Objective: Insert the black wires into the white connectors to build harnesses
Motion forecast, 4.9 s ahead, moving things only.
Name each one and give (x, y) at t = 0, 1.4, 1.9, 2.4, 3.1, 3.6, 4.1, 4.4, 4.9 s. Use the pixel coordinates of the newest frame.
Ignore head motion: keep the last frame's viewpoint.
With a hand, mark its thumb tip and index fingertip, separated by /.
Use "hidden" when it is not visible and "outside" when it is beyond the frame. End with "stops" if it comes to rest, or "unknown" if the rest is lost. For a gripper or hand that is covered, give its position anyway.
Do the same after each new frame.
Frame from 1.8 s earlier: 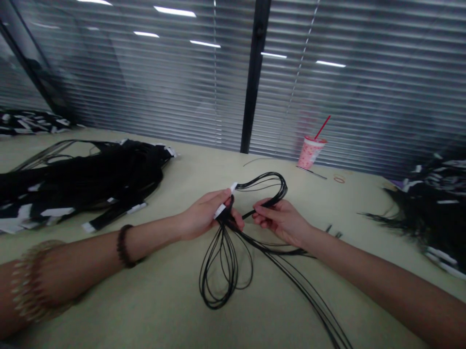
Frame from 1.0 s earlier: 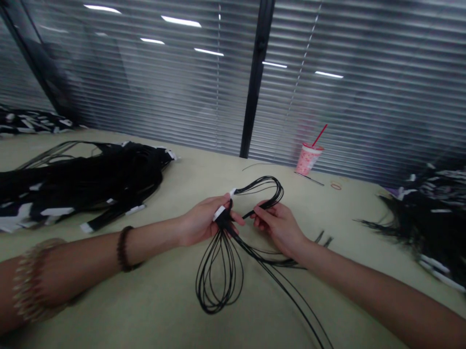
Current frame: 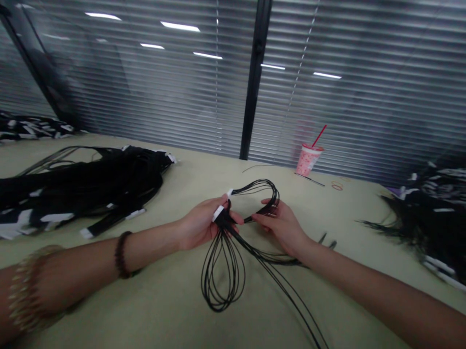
black wire harness with white connectors: (226, 221) (230, 222) (229, 220) (225, 223) (224, 234) (223, 232) (223, 232) (222, 235) (219, 247)
left hand: (231, 198)/(231, 209) (234, 205)/(240, 212) (232, 199)/(236, 207) (232, 200)/(234, 211) (240, 209)/(242, 225) (239, 208)/(241, 223) (239, 207)/(241, 224) (241, 210)/(241, 229) (244, 221)/(241, 242)
right hand: (255, 215)/(263, 202) (264, 213)/(258, 210) (358, 128)/(353, 123) (331, 142)/(324, 144) (254, 226)/(257, 237) (255, 222)/(255, 233) (252, 226)/(255, 233) (250, 226)/(251, 234) (251, 234)/(252, 242)

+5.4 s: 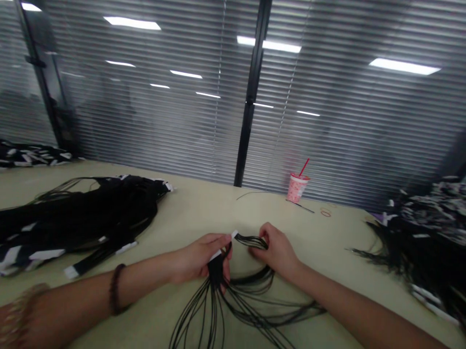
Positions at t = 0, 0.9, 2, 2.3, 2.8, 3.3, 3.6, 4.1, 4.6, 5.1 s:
black wire harness with white connectors: (217, 268) (219, 265) (228, 254) stops
left hand: (232, 236)/(234, 256) (229, 229)/(233, 249) (228, 233)/(239, 240) (230, 237)/(242, 240) (231, 238)/(242, 241) (230, 261)/(243, 242) (232, 266)/(244, 245) (232, 269)/(245, 249) (228, 264)/(242, 246) (223, 268)/(245, 246)
right hand: (254, 249)/(259, 239) (257, 235)/(262, 234) (242, 263)/(239, 277) (243, 260)/(237, 267) (242, 258)/(241, 265) (247, 253)/(243, 258) (247, 253)/(244, 256) (248, 249)/(247, 255) (246, 254)/(243, 256) (236, 256)/(236, 264)

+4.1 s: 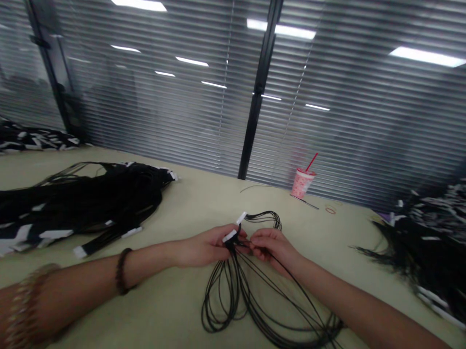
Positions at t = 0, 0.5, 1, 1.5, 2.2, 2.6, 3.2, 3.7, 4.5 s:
left hand: (235, 258)/(248, 240) (231, 253)/(245, 237) (226, 256)/(248, 237) (225, 269)/(249, 243) (235, 251)/(248, 242) (232, 248)/(247, 238) (233, 245)/(246, 236) (235, 244)/(246, 237) (234, 233)/(241, 234)
right hand: (251, 240)/(250, 245) (249, 245)/(246, 247) (239, 246)/(239, 254) (236, 247)/(234, 252) (240, 244)/(243, 252) (249, 235)/(260, 248) (248, 239)/(259, 250) (248, 239)/(258, 250) (247, 237)/(251, 248)

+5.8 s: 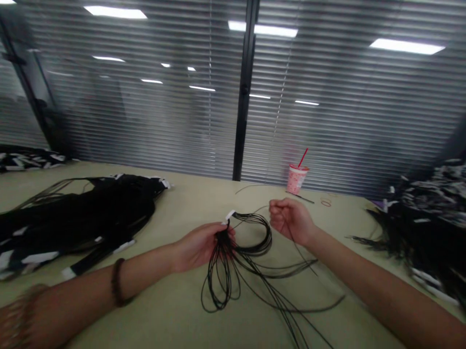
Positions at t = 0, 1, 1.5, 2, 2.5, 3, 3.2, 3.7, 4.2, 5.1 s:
black wire harness with white connectors: (224, 239) (219, 249) (218, 249) (218, 249) (218, 249) (218, 249) (218, 252) (219, 251) stops
right hand: (277, 206)/(272, 204) (250, 238)/(249, 249) (244, 247)/(244, 258) (243, 248)/(243, 258) (245, 243)/(242, 255) (245, 242)/(241, 253) (244, 242)/(243, 253) (249, 243)/(253, 235) (256, 227)/(259, 233) (253, 250)/(250, 238)

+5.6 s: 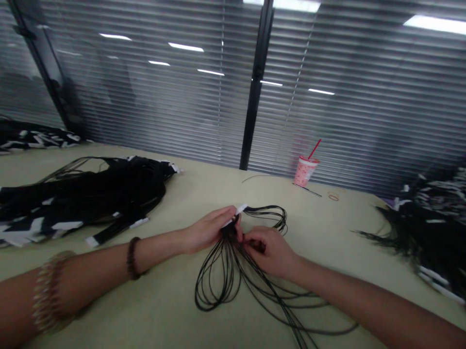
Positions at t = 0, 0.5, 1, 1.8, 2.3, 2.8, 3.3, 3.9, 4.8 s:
left hand: (235, 210)/(240, 224) (236, 210)/(241, 224) (236, 210)/(242, 224) (237, 209)/(241, 218) (236, 211)/(238, 214) (238, 210)/(236, 223) (239, 214)/(237, 227) (235, 215)/(238, 229) (239, 214)/(239, 230)
right hand: (248, 246)/(243, 249) (244, 248)/(248, 257) (248, 239)/(247, 248) (270, 210)/(261, 206) (312, 168)/(303, 168) (271, 203)/(274, 211) (256, 234)/(256, 240) (253, 232)/(256, 242) (242, 231)/(244, 242)

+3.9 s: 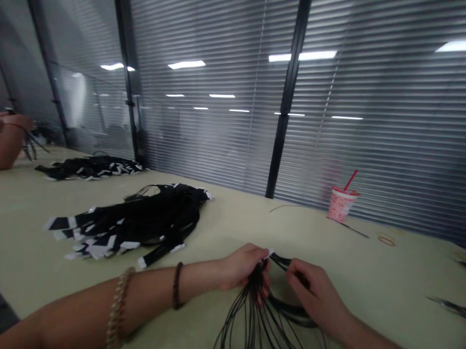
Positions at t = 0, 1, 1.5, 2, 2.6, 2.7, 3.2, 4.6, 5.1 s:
black wire harness with white connectors: (257, 276) (258, 275) (261, 266) (263, 259) (260, 263) (260, 264) (262, 271) (262, 274) (260, 267)
right hand: (291, 275)/(295, 288) (278, 270)/(280, 285) unknown

